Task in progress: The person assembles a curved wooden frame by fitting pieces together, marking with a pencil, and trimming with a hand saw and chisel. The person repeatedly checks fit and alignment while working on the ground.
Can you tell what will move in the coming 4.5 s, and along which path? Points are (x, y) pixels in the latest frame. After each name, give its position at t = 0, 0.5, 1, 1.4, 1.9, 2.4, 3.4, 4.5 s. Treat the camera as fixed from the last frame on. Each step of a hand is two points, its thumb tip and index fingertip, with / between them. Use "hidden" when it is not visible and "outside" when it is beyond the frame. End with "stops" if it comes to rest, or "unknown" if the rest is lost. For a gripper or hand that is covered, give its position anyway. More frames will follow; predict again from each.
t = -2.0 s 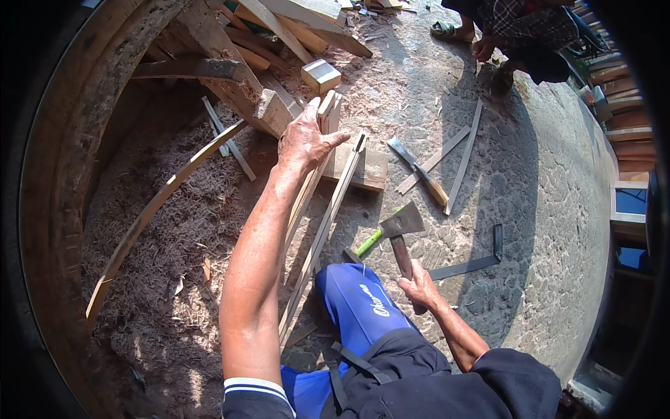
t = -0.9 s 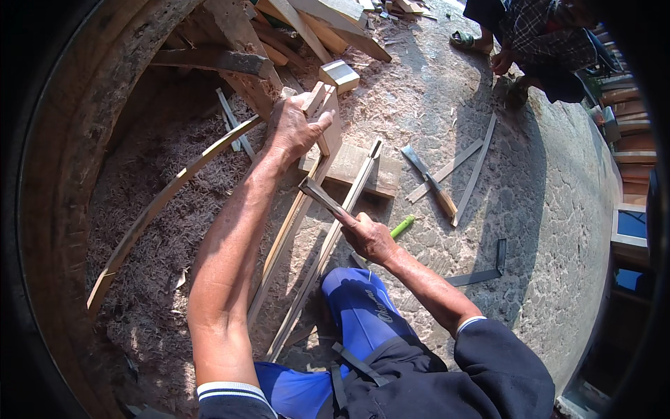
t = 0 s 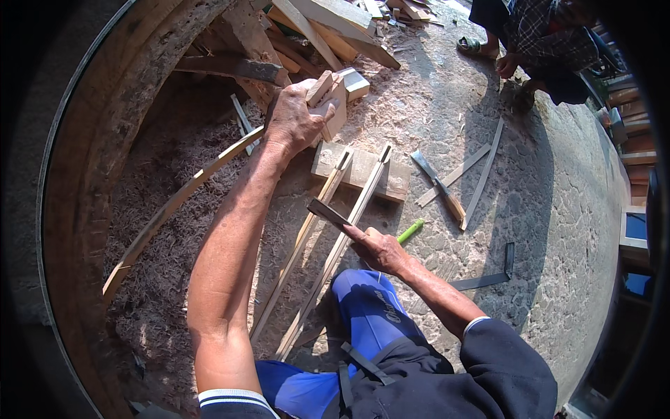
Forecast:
hatchet with wooden handle: (341, 222) (429, 270) (432, 279) stops
short grooved wooden frame piece: (330, 103) (340, 174) (405, 203) (430, 158) (420, 131) (403, 126) (395, 128) (394, 126)
long grooved wooden rail: (335, 255) (335, 255) (335, 255) (328, 270) (329, 271) (329, 271) (326, 263) (323, 264)
left hand: (335, 104)/(327, 89) (355, 202)/(362, 180) (413, 265)/(416, 254) (367, 267)/(357, 233) (331, 284)/(321, 271) (331, 284)/(321, 269) (328, 280)/(320, 265) (325, 281)/(318, 265)
right hand: (357, 250)/(349, 223) (423, 291)/(425, 283) (412, 211)/(414, 192) (424, 154)/(428, 137) (409, 140)/(418, 119) (393, 133)/(408, 112) (381, 138)/(399, 114) (373, 125)/(399, 98)

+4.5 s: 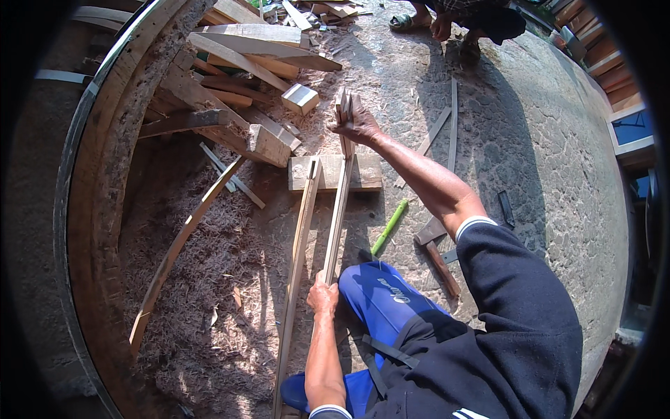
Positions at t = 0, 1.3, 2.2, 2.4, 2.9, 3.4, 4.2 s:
short grooved wooden frame piece: (345, 123) (325, 129) (336, 133) stops
long grooved wooden rail: (329, 270) (323, 280) (325, 277) (324, 281) (314, 358) stops
left hand: (334, 285)/(323, 273) (331, 289)/(321, 280) (332, 289)/(321, 279) (333, 290)/(322, 280) (322, 318)/(300, 313) outside outside
right hand: (327, 129)/(342, 96) (316, 142)/(326, 109) (287, 117)/(292, 109) (293, 108)/(299, 102) (333, 301)/(317, 303) (331, 318)/(318, 321) (335, 318)/(323, 318)

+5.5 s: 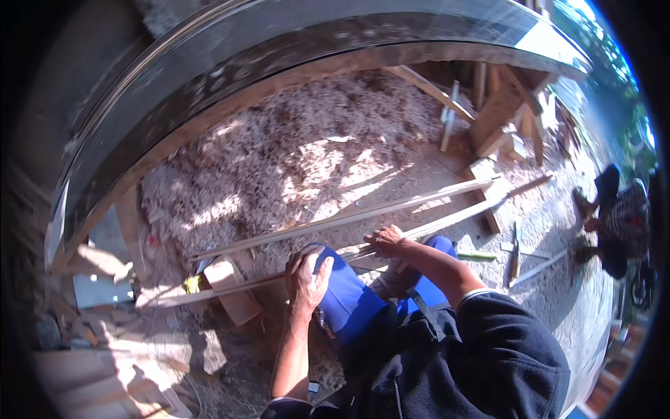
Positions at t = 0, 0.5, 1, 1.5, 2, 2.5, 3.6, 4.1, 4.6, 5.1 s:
long grooved wooden rail: (361, 250) (408, 235) (405, 229) (405, 227) (367, 245) (370, 245) (399, 225) (381, 237) (393, 230) (383, 239)
left hand: (329, 258)/(321, 250) (357, 255)/(352, 233) (360, 252)/(358, 229) (359, 248)/(357, 237) (369, 249)/(368, 239) (370, 243)/(368, 238) (355, 251)/(353, 242) (361, 251)/(360, 234) (374, 254)/(368, 223) (383, 226)/(364, 206)
right hand: (375, 256)/(367, 241) (397, 256)/(393, 232) (405, 253)/(403, 235) (406, 248)/(407, 231) (418, 243)/(418, 230) (417, 242)/(418, 226) (405, 245)/(414, 220) (414, 244)/(418, 222) (414, 242)/(420, 221) (419, 242)/(424, 220)

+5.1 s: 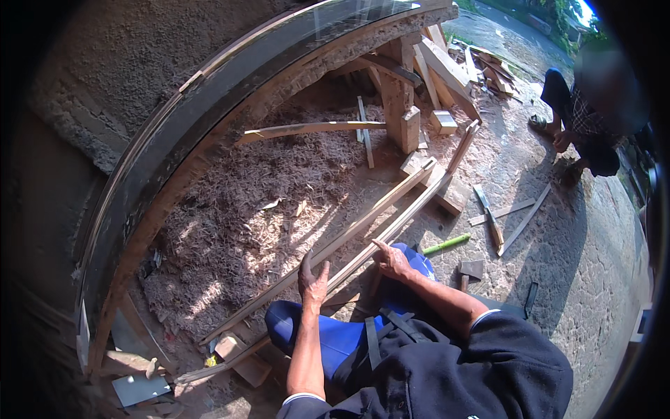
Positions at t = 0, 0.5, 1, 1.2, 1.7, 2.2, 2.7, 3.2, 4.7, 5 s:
long grooved wooden rail: (348, 271) (337, 279) stops
long tinted glass pane: (204, 115) (204, 115) (204, 115) (197, 130) (203, 126) (208, 136) (202, 149) (181, 151) (293, 255) (301, 261)
left hand: (328, 263)/(309, 253) (136, 277)/(164, 239) (107, 230)/(139, 216) (115, 229)/(134, 216) (123, 225)/(130, 217) (127, 227)/(129, 219) (134, 226)/(140, 211) (138, 234)/(143, 215) (271, 301)/(284, 291) (273, 310)/(288, 297)
right hand: (377, 261)/(373, 240) (345, 108)/(331, 107) (313, 26)/(297, 57) (308, 37)/(295, 61) (305, 44)/(296, 61) (170, 87)/(184, 80) (177, 91)/(198, 81) (162, 71)/(200, 56) (316, 213)/(344, 181) (318, 236)/(342, 207)

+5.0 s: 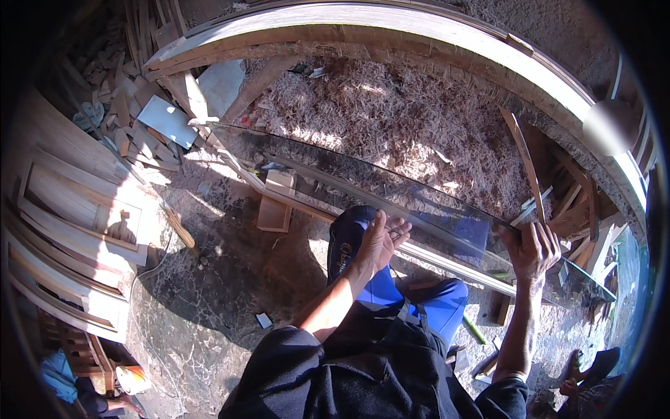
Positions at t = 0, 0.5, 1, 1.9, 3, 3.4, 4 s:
long tinted glass pane: (403, 207) (403, 208) (405, 207) (442, 244) (449, 239) (448, 237) (452, 241)
left hand: (376, 213)/(392, 219) (374, 214)/(389, 217) (372, 214)/(391, 213) (353, 202)/(380, 203) (354, 200)/(372, 197) (353, 201)/(373, 201) (363, 204)/(383, 205)
right hand: (493, 229)/(524, 238) (485, 226)/(514, 238) (485, 228)/(512, 238) (475, 229)/(496, 234) (471, 223)/(484, 230) (460, 227)/(480, 230) (468, 227)/(484, 233)

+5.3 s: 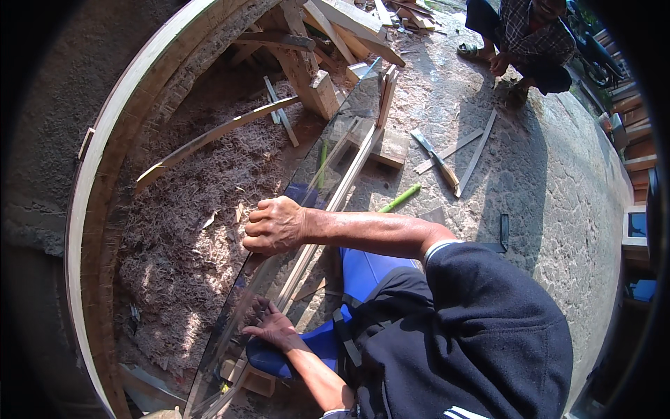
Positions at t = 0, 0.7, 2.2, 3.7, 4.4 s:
long tinted glass pane: (283, 241) (255, 302) (284, 259) (290, 245) (287, 244)
left hand: (241, 332)/(245, 304) (254, 325)/(253, 304) (251, 329)/(256, 305) (247, 336)/(251, 307) (246, 336)/(251, 307)
right hand: (253, 257)/(259, 238) (265, 249)/(280, 224) (271, 251)/(273, 242) (263, 259)/(270, 247) (262, 259)/(268, 248)

